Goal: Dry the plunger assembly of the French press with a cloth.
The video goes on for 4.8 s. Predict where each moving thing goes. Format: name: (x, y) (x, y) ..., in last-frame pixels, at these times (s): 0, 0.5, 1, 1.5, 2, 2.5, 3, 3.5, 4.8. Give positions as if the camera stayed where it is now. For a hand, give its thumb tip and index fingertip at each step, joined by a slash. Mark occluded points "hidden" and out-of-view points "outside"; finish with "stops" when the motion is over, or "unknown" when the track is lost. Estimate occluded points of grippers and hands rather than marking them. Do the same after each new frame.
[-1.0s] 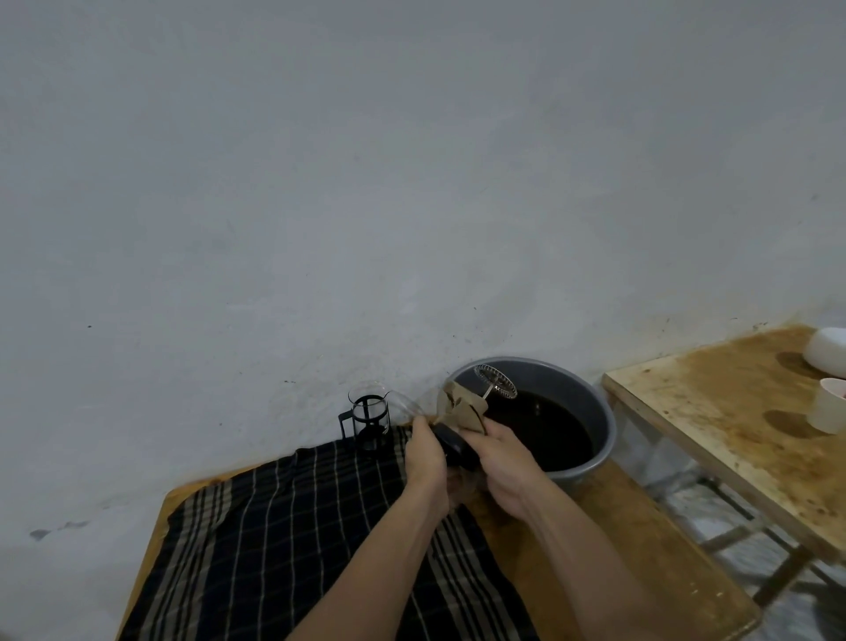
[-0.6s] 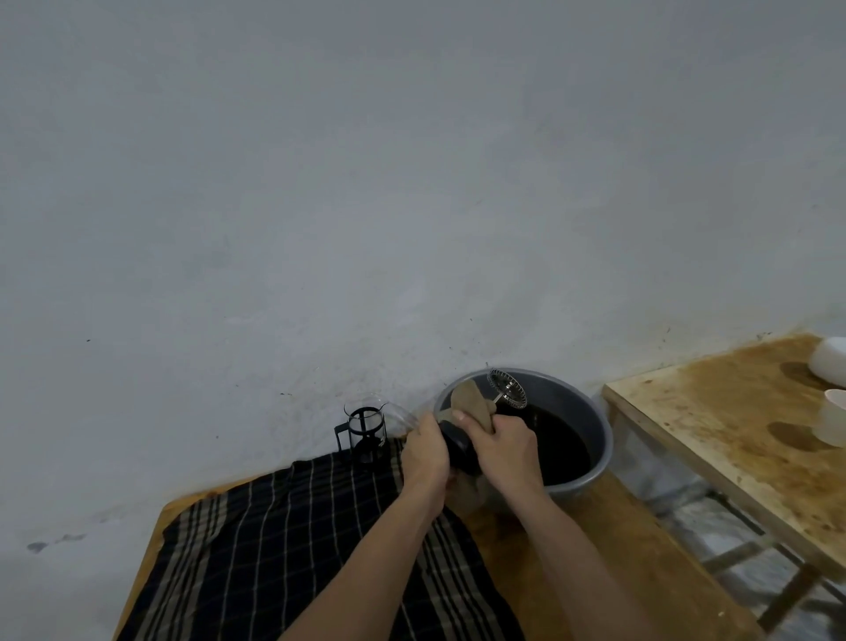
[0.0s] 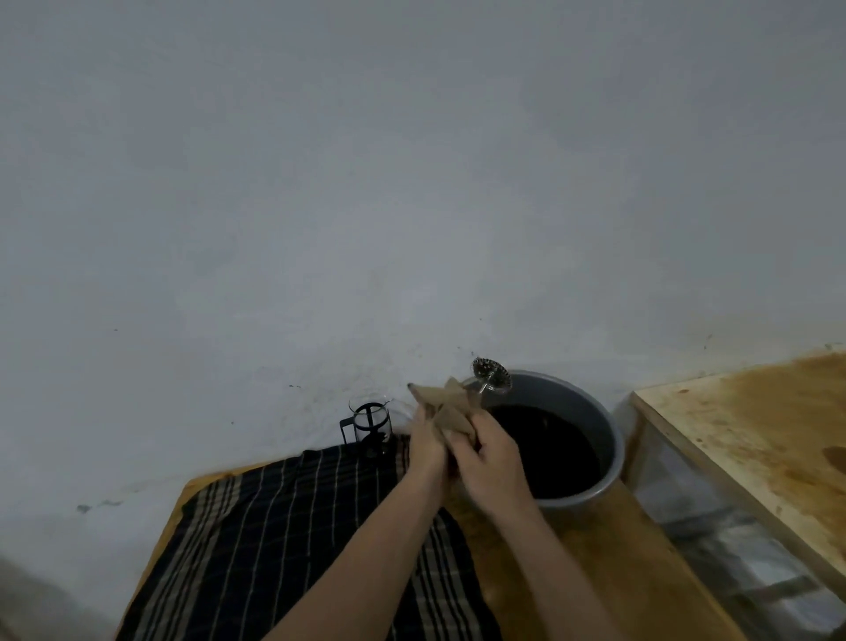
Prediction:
French press plunger with black lid: (473, 403) (467, 446) (432, 450) (448, 442) (428, 442) (432, 445) (444, 450) (443, 431) (456, 519)
beige drying cloth: (448, 408) (496, 410) (429, 401) (466, 419) (412, 402) (415, 402) (451, 415) (464, 458) (544, 612)
left hand: (433, 401)/(466, 418) (453, 411)/(459, 455) (413, 412)/(437, 436) (423, 406)/(442, 421) (407, 410)/(434, 434) (407, 404)/(427, 438) (429, 401)/(422, 450) (419, 386)/(422, 425) (447, 491)/(463, 515)
right hand: (441, 425)/(438, 426) (493, 399)/(481, 406) (436, 410)/(434, 424) (494, 398)/(490, 395) (420, 404)/(424, 432) (419, 411)/(410, 417) (445, 424)/(444, 407) (486, 403)/(480, 397) (527, 537)/(527, 537)

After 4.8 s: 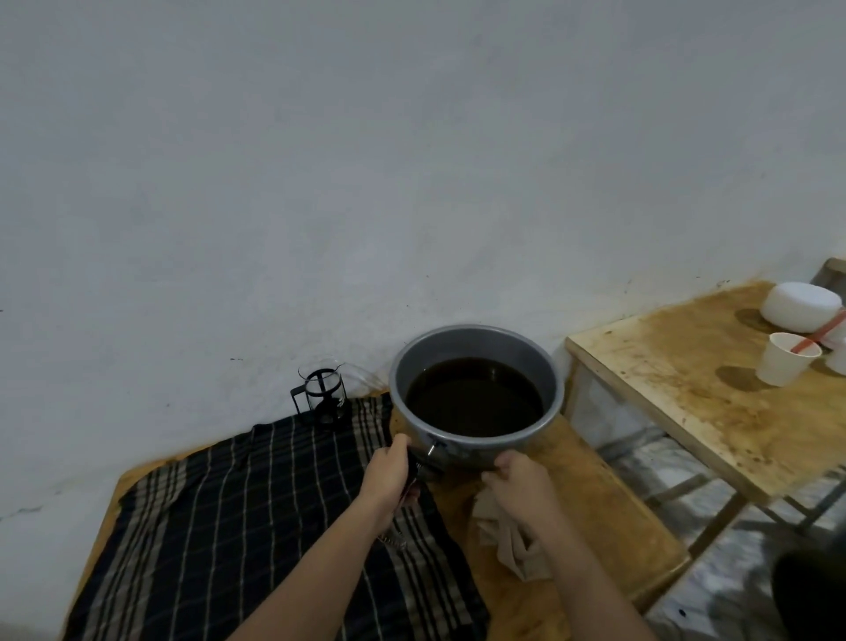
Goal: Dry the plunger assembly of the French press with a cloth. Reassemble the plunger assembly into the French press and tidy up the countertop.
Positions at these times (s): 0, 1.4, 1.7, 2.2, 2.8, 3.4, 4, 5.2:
French press plunger with black lid: (419, 465) (313, 359) (312, 368) (312, 370) (321, 371) stops
beige drying cloth: (505, 531) hidden hidden hidden (496, 529) (508, 534) (518, 477) (540, 536)
left hand: (409, 441)/(425, 461) (299, 384)/(309, 392) (300, 385)/(310, 394) (298, 384)/(308, 393) (391, 444)/(393, 452) (495, 523)/(485, 504) (470, 457)/(475, 451) (466, 513)/(473, 516)
right hand: (486, 471)/(486, 471) (303, 330)/(308, 326) (305, 356)/(309, 350) (317, 366)/(310, 353) (433, 488)/(426, 492) (515, 535)/(524, 516) (549, 467)/(546, 452) (555, 479)/(554, 480)

